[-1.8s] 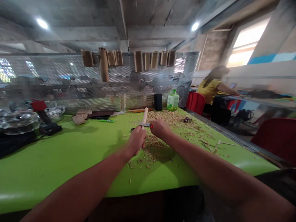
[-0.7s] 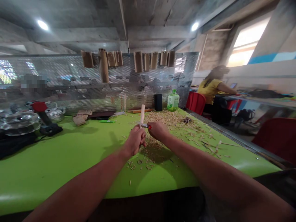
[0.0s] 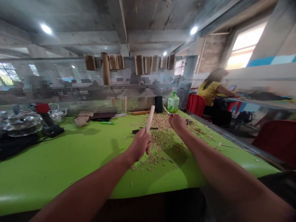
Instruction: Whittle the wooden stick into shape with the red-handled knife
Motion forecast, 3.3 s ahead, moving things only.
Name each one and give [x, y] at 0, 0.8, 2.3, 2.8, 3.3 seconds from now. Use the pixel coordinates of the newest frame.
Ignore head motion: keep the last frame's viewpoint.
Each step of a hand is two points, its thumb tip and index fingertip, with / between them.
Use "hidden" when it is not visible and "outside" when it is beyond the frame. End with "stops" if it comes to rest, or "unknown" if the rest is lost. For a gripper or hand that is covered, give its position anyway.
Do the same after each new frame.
flat pale wooden stick: [148, 126] [144, 124] [148, 132] [146, 128] [144, 123]
red-handled knife: [170, 115] [150, 127] [161, 120] [171, 116] [151, 127]
left hand: [152, 135]/[151, 133] [147, 133]/[145, 134] [152, 137]/[153, 137] [150, 133]/[151, 134] [148, 131]/[145, 132]
right hand: [168, 117]/[167, 119] [150, 126]/[151, 127] [163, 122]/[162, 123] [170, 118]/[169, 119] [151, 127]/[151, 129]

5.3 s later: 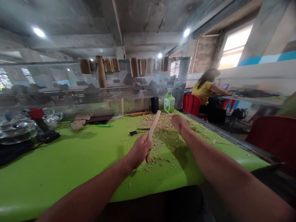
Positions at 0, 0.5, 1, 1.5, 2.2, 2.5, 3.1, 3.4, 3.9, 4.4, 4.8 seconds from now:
flat pale wooden stick: [151, 133] [149, 136] [141, 130] [143, 134] [142, 133] [143, 133] [141, 130] [142, 130] [146, 131] [140, 130] [141, 129]
red-handled knife: hidden [160, 119] [152, 125] [155, 122] [152, 123] [154, 121] [160, 117] [152, 123] [157, 116] [158, 121] [152, 124]
left hand: [152, 138]/[153, 137] [151, 142]/[152, 141] [145, 133]/[145, 132] [146, 135]/[148, 135] [147, 135]/[146, 136] [148, 135]/[147, 136] [145, 132]/[146, 129] [146, 132]/[147, 132] [150, 136]/[152, 134] [142, 129]/[145, 128] [145, 133]/[145, 133]

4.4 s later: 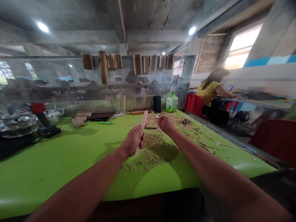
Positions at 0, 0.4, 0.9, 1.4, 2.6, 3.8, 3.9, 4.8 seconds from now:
red-handled knife: [160, 120] [155, 123] [152, 124] [168, 114] [163, 116] [154, 124] [154, 124] [177, 111]
left hand: [145, 127]/[148, 127] [147, 132]/[147, 132] [147, 132]/[145, 133] [149, 133]/[150, 129] [144, 129]/[145, 126] [148, 135]/[148, 127] [148, 134]/[148, 127] [151, 134]/[150, 125]
right hand: [158, 120]/[155, 120] [154, 124]/[152, 124] [151, 124]/[151, 125] [169, 116]/[168, 116] [163, 119]/[162, 118] [154, 125]/[152, 126] [154, 125]/[152, 126] [174, 114]/[174, 115]

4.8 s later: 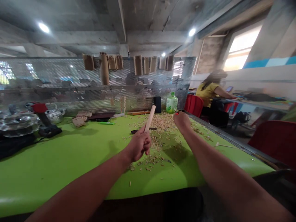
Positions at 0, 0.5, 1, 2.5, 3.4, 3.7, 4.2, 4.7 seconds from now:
flat pale wooden stick: [147, 128] [143, 125] [157, 135] [142, 126] [143, 126] [142, 126] [149, 131] [142, 126]
red-handled knife: [176, 112] [151, 126] [172, 113] [151, 126] [152, 125] [149, 128] [162, 115] [151, 126]
left hand: [151, 135]/[150, 126] [148, 131]/[148, 130] [157, 140]/[156, 131] [147, 131]/[144, 132] [148, 131]/[144, 132] [146, 131]/[143, 132] [153, 138]/[153, 133] [147, 132]/[144, 132]
right hand: [174, 115]/[173, 115] [151, 126]/[151, 128] [171, 118]/[170, 120] [152, 127]/[151, 128] [152, 127]/[151, 128] [151, 128]/[150, 130] [164, 120]/[163, 120] [151, 127]/[150, 128]

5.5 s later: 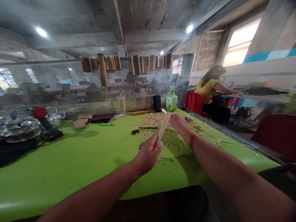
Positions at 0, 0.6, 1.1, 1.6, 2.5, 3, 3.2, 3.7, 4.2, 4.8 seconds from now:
flat pale wooden stick: [160, 136] [141, 125] [144, 126] [159, 132] [143, 128] [147, 128] stops
red-handled knife: [170, 115] [150, 128] [151, 127] [176, 114] [152, 124] [170, 115] [164, 117] [162, 118] stops
left hand: [158, 139]/[158, 137] [146, 131]/[143, 132] [149, 131]/[146, 133] [160, 141]/[161, 137] [148, 133]/[147, 132] [150, 131]/[153, 128] [148, 129]/[150, 129] [149, 133]/[149, 134] [147, 132]/[147, 127] [149, 131]/[149, 135]
right hand: [170, 118]/[169, 120] [150, 128]/[149, 130] [152, 125]/[152, 127] [175, 117]/[174, 118] [153, 124]/[152, 125] [165, 114]/[165, 116] [160, 109]/[155, 112] [153, 119]/[155, 120] [153, 121]/[155, 121] [153, 121]/[149, 118]

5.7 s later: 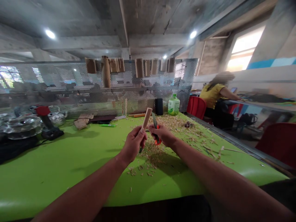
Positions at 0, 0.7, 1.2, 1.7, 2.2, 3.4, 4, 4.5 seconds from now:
flat pale wooden stick: [144, 126] [146, 131] [148, 129] [141, 127] [145, 129] [143, 142] [144, 131] [148, 133]
red-handled knife: [156, 128] [163, 122] [163, 124] [161, 124] [159, 126] [158, 124] [151, 129] [160, 119]
left hand: [146, 129]/[147, 131] [148, 131]/[147, 137] [148, 134]/[150, 134] [139, 129]/[146, 131] [146, 133]/[147, 134] [152, 142]/[151, 140] [149, 136]/[147, 136] [152, 140]/[153, 140]
right hand: [148, 127]/[149, 132] [157, 120]/[153, 121] [154, 127]/[150, 124] [154, 122]/[151, 122] [152, 127]/[149, 127] [149, 125]/[153, 128] [153, 129]/[152, 131] [165, 122]/[163, 124]

